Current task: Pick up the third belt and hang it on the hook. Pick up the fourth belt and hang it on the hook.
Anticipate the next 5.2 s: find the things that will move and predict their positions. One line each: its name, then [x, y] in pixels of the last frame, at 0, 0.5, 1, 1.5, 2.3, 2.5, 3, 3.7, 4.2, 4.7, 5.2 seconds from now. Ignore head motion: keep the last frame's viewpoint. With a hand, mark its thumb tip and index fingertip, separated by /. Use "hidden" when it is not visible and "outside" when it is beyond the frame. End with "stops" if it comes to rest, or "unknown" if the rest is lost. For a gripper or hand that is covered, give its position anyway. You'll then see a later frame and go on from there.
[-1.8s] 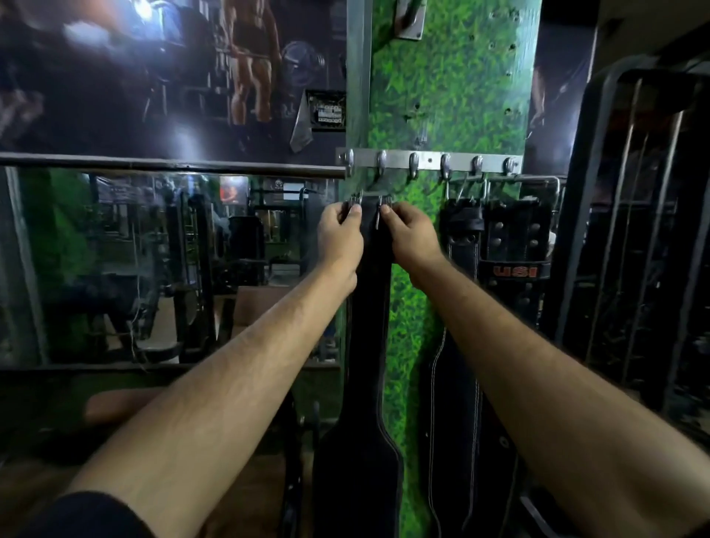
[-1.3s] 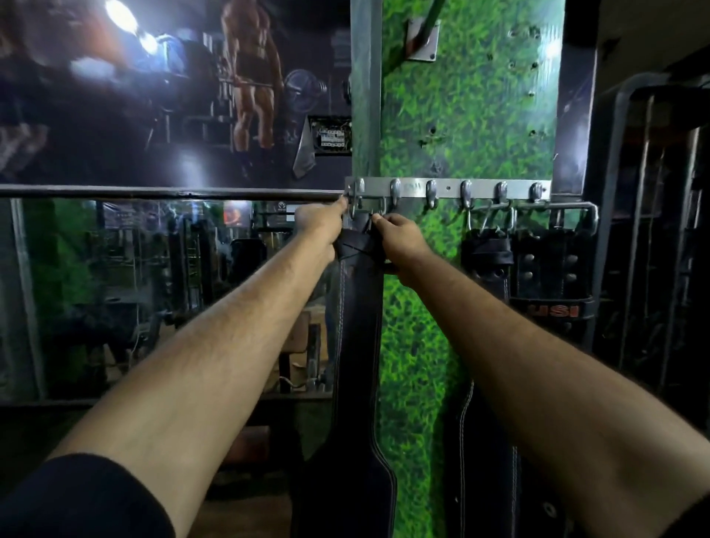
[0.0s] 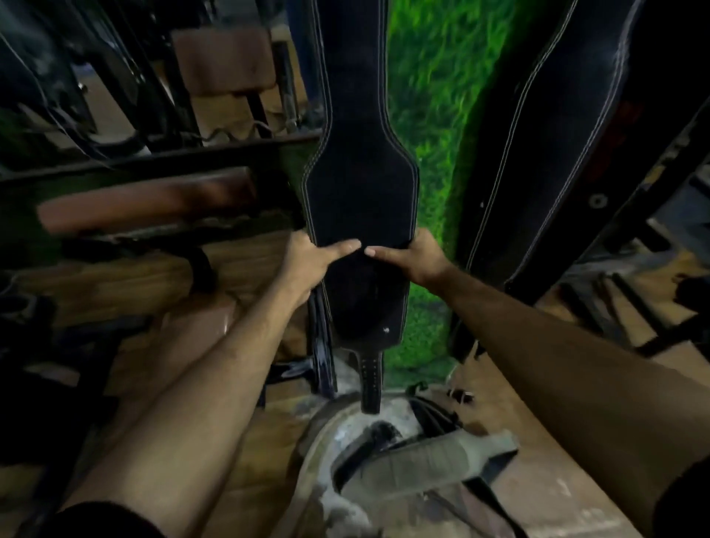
plain black leather weightlifting belt: [361, 183] [371, 258] [376, 122] stops
black Iron Blast belt: [322, 427] [322, 427] [322, 427] [322, 427] [363, 402] [372, 414] [441, 415] [492, 422] [606, 426] [634, 362] [614, 363]
left hand: [356, 249]/[350, 231] [372, 324]/[358, 304] [387, 408]/[389, 411] [451, 455]/[452, 457] [412, 402]/[412, 398] [420, 407]/[418, 406] [440, 407]/[439, 398] [515, 360]/[509, 372] [655, 267]/[650, 290] outside unknown
right hand: [368, 256]/[372, 238] [375, 327]/[380, 315] [419, 399]/[417, 404] [469, 454]/[468, 459] [427, 410]/[423, 419] [434, 404]/[426, 414] [461, 409]/[453, 408] [530, 349]/[500, 350] [659, 229]/[621, 234] outside unknown

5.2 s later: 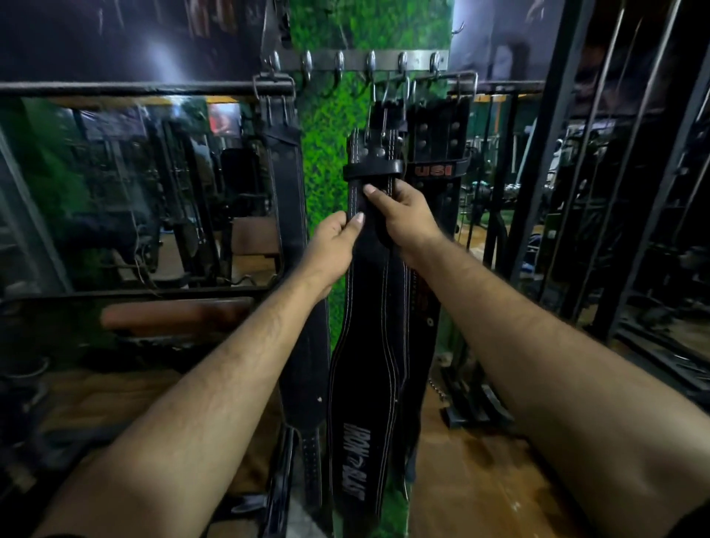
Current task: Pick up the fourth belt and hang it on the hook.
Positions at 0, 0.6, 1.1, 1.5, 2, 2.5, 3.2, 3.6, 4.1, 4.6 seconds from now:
black Iron Blast belt: [364, 366] [356, 320] [336, 292] [353, 305] [364, 336] [351, 311] [340, 325] [321, 327] [336, 312] [374, 286]
left hand: [361, 214]/[351, 234] [349, 257]/[342, 268] [338, 193]/[342, 202] [343, 247]/[341, 246] [350, 171]/[351, 170] [326, 155]/[314, 160] [305, 161]/[298, 173] [315, 184]/[320, 188] [311, 129]/[309, 146] [328, 120]/[329, 129]
right hand: [365, 190]/[364, 194] [342, 132]/[338, 132] [347, 121]/[342, 119] [360, 133]/[356, 130] [354, 211]/[363, 233] [319, 227]/[330, 234] [326, 204]/[323, 188] [333, 161]/[329, 164] [333, 144]/[337, 163] [344, 128]/[359, 127]

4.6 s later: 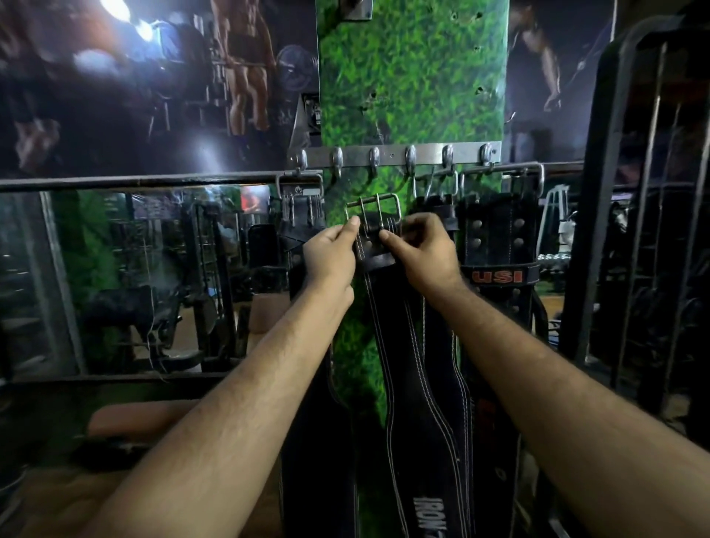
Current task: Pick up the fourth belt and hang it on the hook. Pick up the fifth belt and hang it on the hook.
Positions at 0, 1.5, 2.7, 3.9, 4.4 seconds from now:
black Iron Blast belt: [416, 416] [398, 401] [384, 479] outside outside
left hand: [361, 220]/[361, 229] [381, 289]/[375, 301] outside outside outside
right hand: [381, 230]/[399, 227] [385, 296]/[391, 322] outside outside outside

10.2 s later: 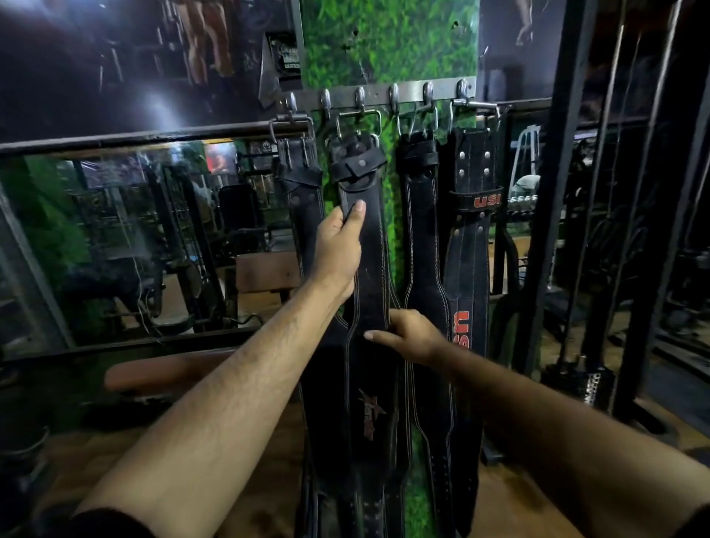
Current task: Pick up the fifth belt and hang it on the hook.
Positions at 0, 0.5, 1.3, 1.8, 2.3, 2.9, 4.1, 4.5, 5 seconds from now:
black Tenstar belt with red star: [372, 355] [369, 374] [391, 386] [415, 360] [411, 335] [394, 336] [403, 357] [394, 352] [401, 365]
left hand: [363, 199]/[369, 211] [343, 213]/[347, 219] [385, 223]/[377, 201] [394, 154]/[395, 169] [384, 126]/[386, 126] [385, 118]/[384, 127] [407, 327]/[407, 328] [414, 407]/[414, 399] [413, 470]/[411, 474]
right hand: [364, 335]/[375, 334] [348, 336]/[364, 343] [390, 178]/[386, 182] [405, 175]/[406, 170] [404, 125]/[419, 125] [403, 128]/[416, 119] [415, 332]/[415, 331] [415, 412]/[414, 410] [414, 471]/[424, 483]

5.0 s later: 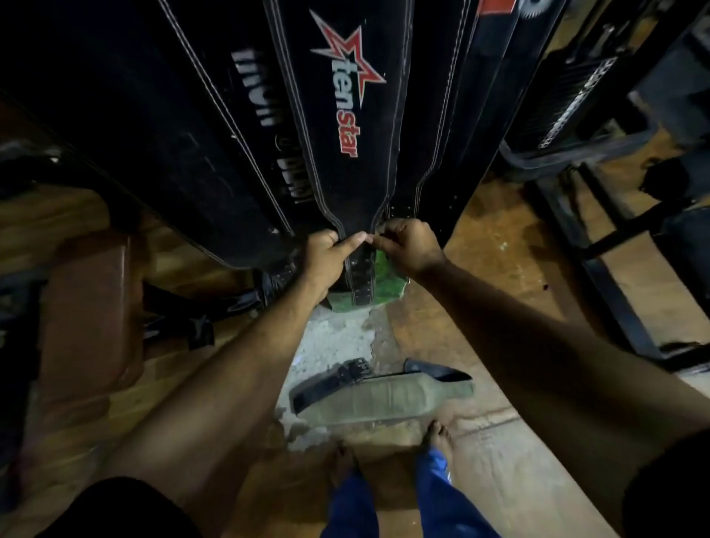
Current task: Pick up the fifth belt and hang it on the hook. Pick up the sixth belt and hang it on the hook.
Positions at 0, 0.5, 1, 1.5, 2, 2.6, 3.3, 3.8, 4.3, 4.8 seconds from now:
black Tenstar belt with red star: [344, 67] [368, 287] [368, 287] [368, 287] [368, 287] [368, 287] [368, 287] hidden hidden hidden
black belt with olive padded lining: [377, 399] [377, 399] [377, 399] [360, 394] [357, 453] outside [259, 516] hidden hidden hidden
left hand: [363, 235]/[361, 240] [362, 345]/[364, 357] [357, 380]/[355, 375] [347, 380]/[342, 382] [368, 351]/[362, 358] [548, 249]/[516, 245] unknown
right hand: [366, 238]/[380, 250] [372, 349]/[379, 354] [366, 376]/[366, 381] [357, 384]/[354, 386] [368, 357]/[363, 364] [542, 245]/[544, 304] unknown

